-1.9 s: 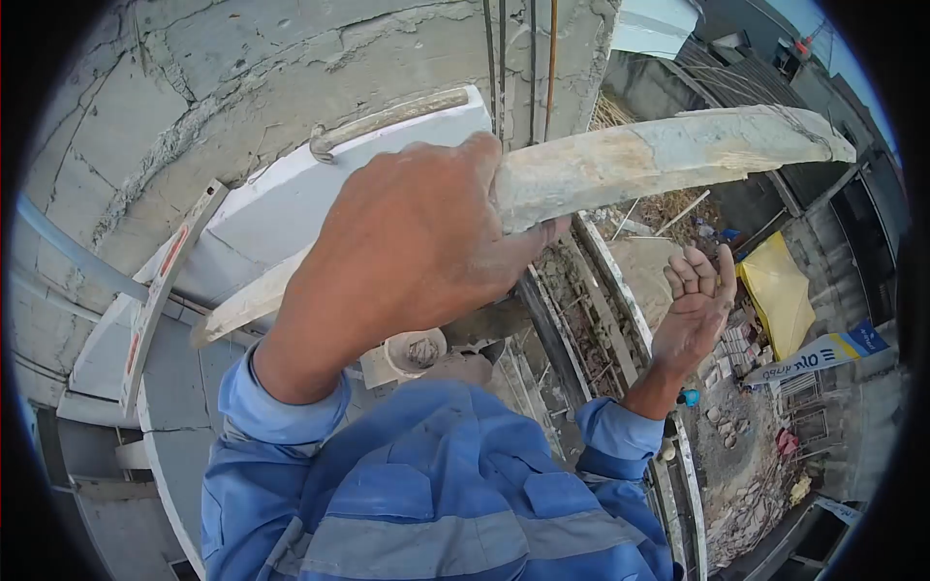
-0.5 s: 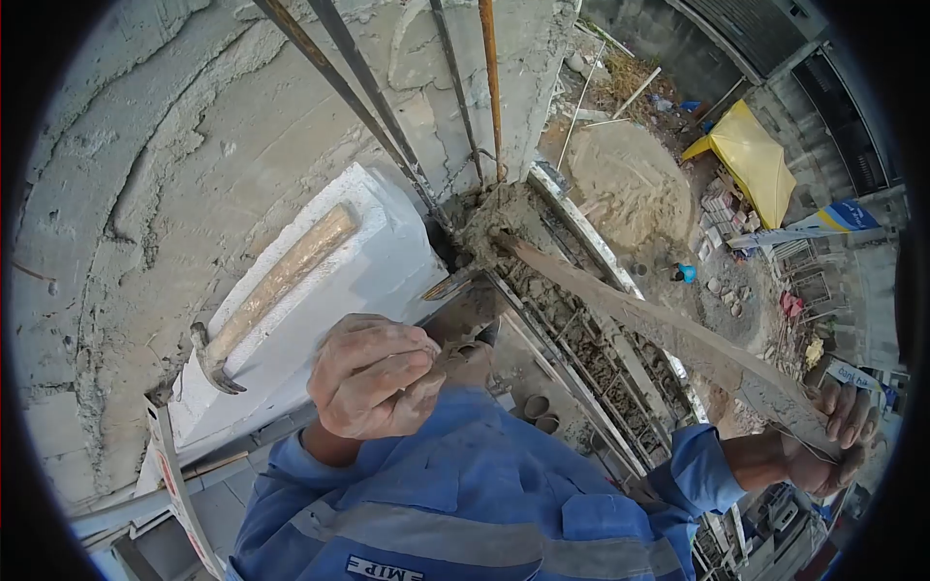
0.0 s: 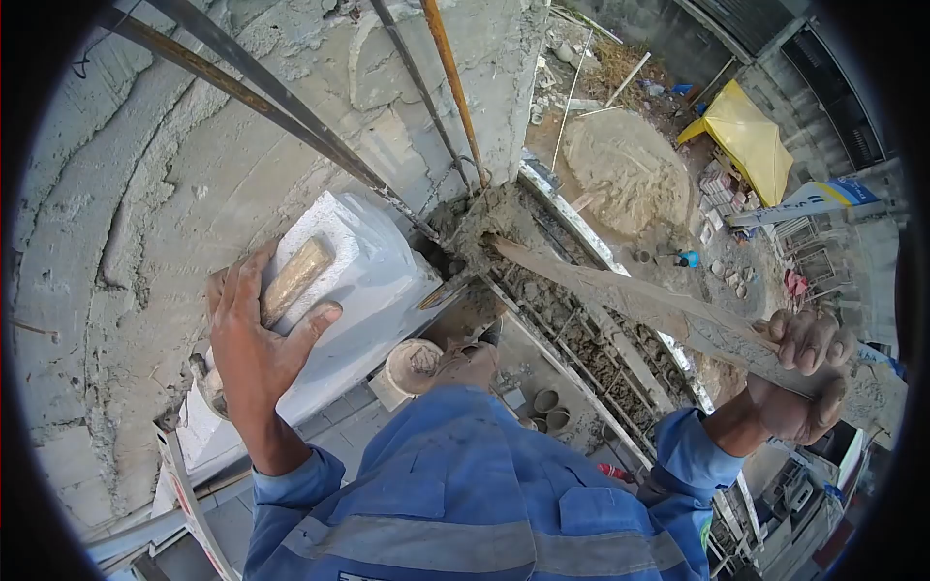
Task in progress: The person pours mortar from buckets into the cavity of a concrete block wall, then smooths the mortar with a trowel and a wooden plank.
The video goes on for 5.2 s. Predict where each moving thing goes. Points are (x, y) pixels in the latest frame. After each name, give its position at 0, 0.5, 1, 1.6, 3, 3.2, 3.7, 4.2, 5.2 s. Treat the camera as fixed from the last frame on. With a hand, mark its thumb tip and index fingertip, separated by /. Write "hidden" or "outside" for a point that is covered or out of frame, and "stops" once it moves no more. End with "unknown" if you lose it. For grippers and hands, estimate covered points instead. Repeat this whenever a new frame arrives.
long wooden plank: (676, 315) (685, 289) (684, 301) (672, 272) (427, 288) (542, 369) (708, 420) (699, 406) (716, 472)
left hand: (337, 314)/(273, 251) (350, 298)/(275, 249) (349, 294)/(273, 253) (339, 295)/(268, 251) (340, 299)/(265, 258) (340, 301)/(265, 260) (337, 295)/(262, 255) stops
right hand: (847, 388)/(849, 347) (877, 390)/(876, 347) (876, 357)/(865, 308) (850, 295)/(843, 259) (540, 232)/(497, 152) unknown

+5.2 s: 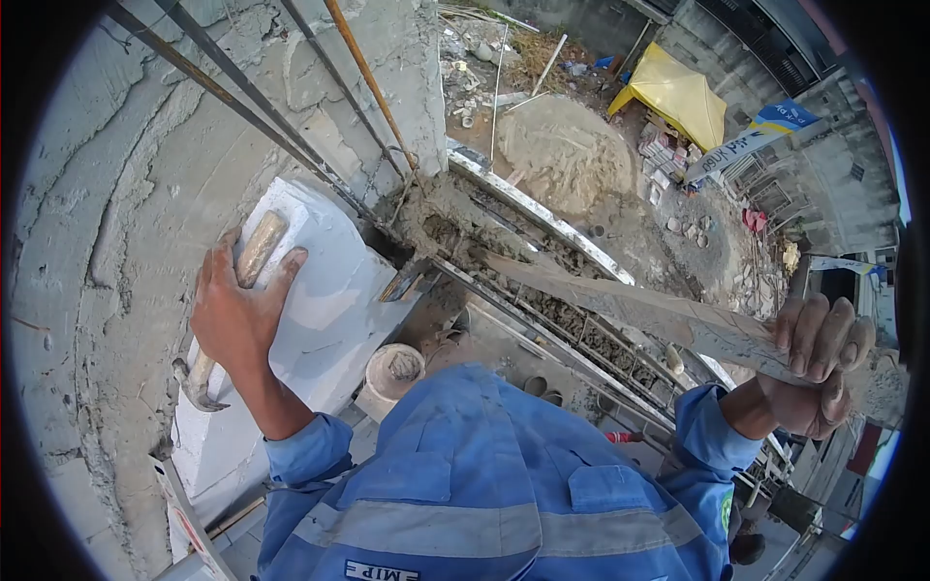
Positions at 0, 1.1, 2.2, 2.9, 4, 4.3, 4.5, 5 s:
long wooden plank: (683, 321) (661, 297) (680, 211) (696, 440) (669, 369) (681, 370) (682, 371) (787, 379)
left hand: (295, 259)/(233, 235) (292, 256)/(238, 223) (294, 255)/(238, 223) (552, 357)/(546, 287) (620, 355)/(617, 340) (621, 355)/(618, 342) (622, 352)/(619, 338) (640, 356)/(637, 333)
right hand: (829, 381)/(846, 346) (855, 356)/(853, 350) unknown

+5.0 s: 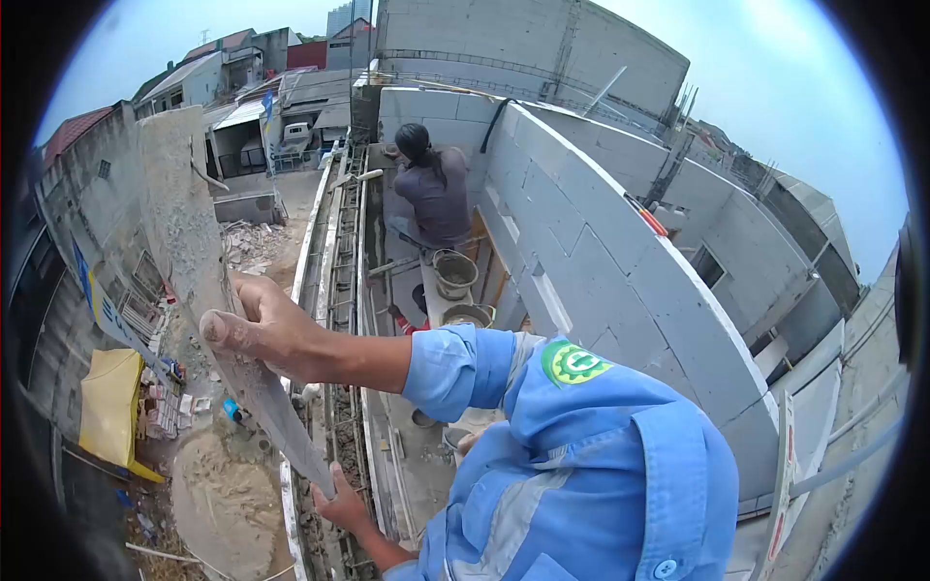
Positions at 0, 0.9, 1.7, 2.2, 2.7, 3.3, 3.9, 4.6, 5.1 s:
long wooden plank: (232, 341) (186, 372) (243, 327) (259, 300) (208, 344) (292, 348) (336, 342) (305, 264) (344, 341)
left hand: (331, 467)/(316, 476) (329, 478)/(316, 489) (389, 537)/(357, 538) (390, 533)/(364, 536) (391, 537)/(365, 532) (389, 536)/(365, 533) (394, 533)/(368, 535) stops
right hand: (203, 324)/(183, 294) (180, 390)/(177, 311) (242, 334)/(242, 283) (250, 305)/(258, 265) (180, 357)/(189, 300) (261, 298)/(256, 273) (321, 64)/(284, 112) (289, 276)/(286, 232) (350, 346)/(336, 335)

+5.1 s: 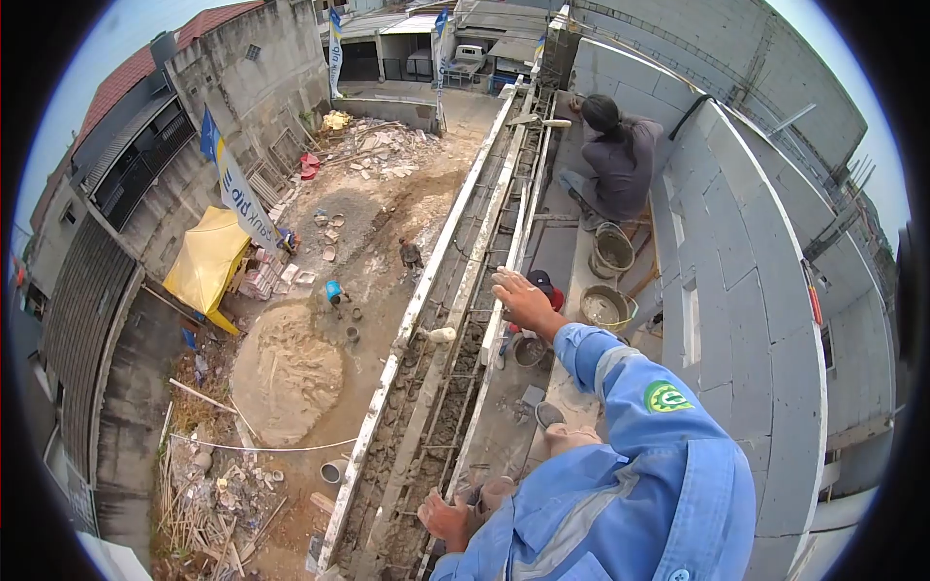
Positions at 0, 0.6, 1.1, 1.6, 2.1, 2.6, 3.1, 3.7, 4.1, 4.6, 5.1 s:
long wooden plank: (501, 298) (500, 261) (489, 274) stops
steel trowel with wooden handle: (432, 334) (432, 334) (432, 334) (432, 334) (432, 334) (432, 334) (412, 340) (328, 535) (343, 552) (326, 540) (312, 528)
left hand: (457, 496)/(434, 492) (456, 496)/(434, 491) (456, 496)/(432, 491) (459, 496)/(434, 490) (459, 497)/(434, 491) (452, 512)/(425, 507) (420, 524)/(412, 530) stops
right hand: (506, 307)/(496, 291) (514, 312)/(499, 281) (530, 472)/(527, 459) (413, 406)/(410, 393) (556, 425)/(559, 419) (455, 401)/(455, 392) (430, 338)/(432, 331) (347, 524)/(339, 513) (355, 545)/(353, 535) (339, 531)/(347, 524) (350, 526)/(331, 519)

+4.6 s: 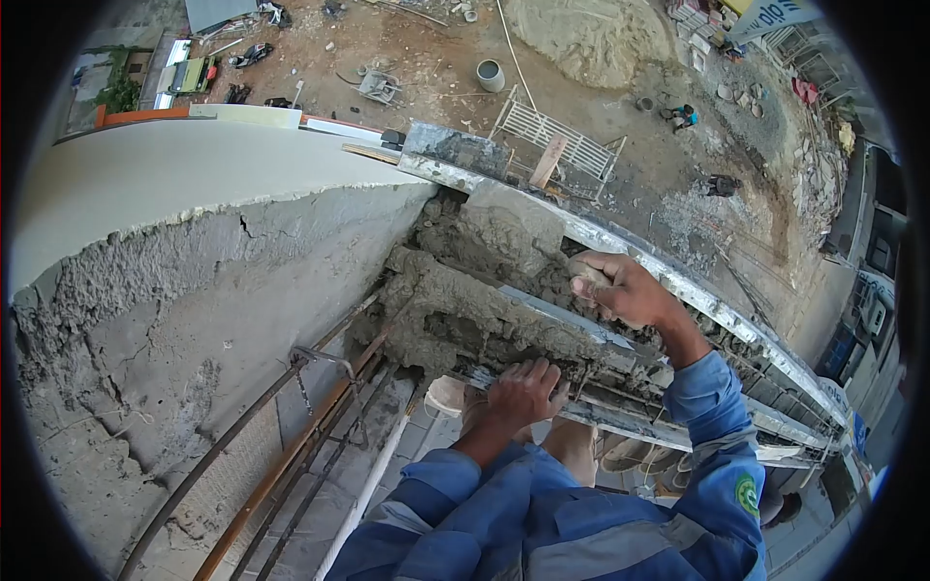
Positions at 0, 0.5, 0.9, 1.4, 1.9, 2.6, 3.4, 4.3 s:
steel trowel with wooden handle: (535, 237) (577, 232) (529, 294) (501, 282) (527, 327) (518, 320) (477, 272) (644, 378)
right hand: (573, 291)/(573, 282) (595, 332)/(606, 286) (542, 399)/(559, 345) (508, 376)/(530, 331) (522, 414)/(542, 366) (499, 409)/(520, 368) (533, 360)/(525, 306) (597, 439)/(618, 420)

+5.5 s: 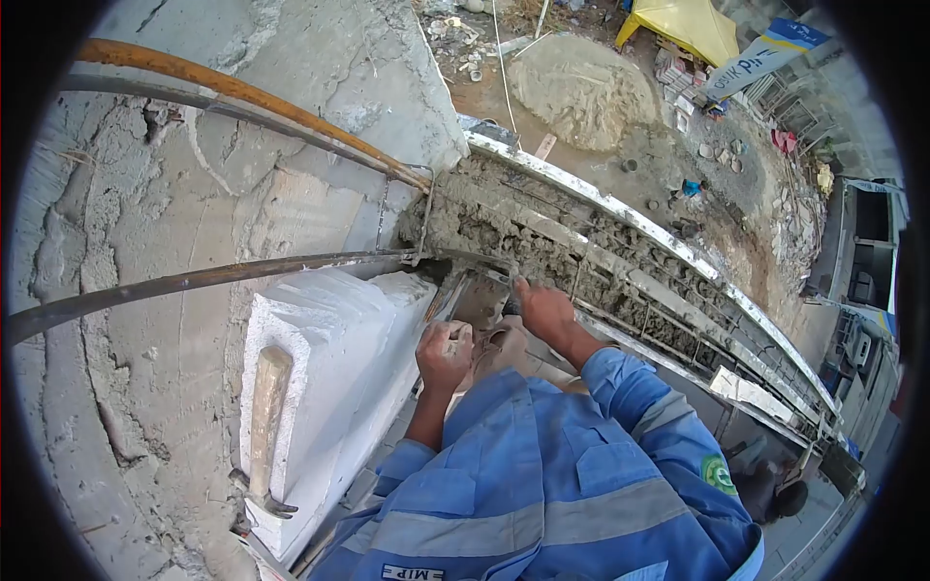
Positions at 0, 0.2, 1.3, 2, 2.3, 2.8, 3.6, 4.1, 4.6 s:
steel trowel with wooden handle: (494, 267) (495, 255) (485, 226) (467, 222) (475, 215) (508, 248) (498, 242) (481, 256) (484, 262)
left hand: (467, 331)/(462, 332) (469, 332)/(465, 331) (484, 332)/(479, 323) (466, 337)/(460, 324) (466, 347)/(460, 334) (466, 335)/(462, 324) (456, 327)/(454, 312) (448, 336)/(447, 322) (447, 342)/(445, 329)
right hand: (525, 302)/(524, 286) (526, 295)/(526, 282) (493, 235)/(493, 227) (486, 241)/(486, 238) (512, 245)/(515, 240) (533, 297)/(535, 284) (500, 283)/(505, 274) (494, 307)/(501, 286) (503, 315)/(510, 284)

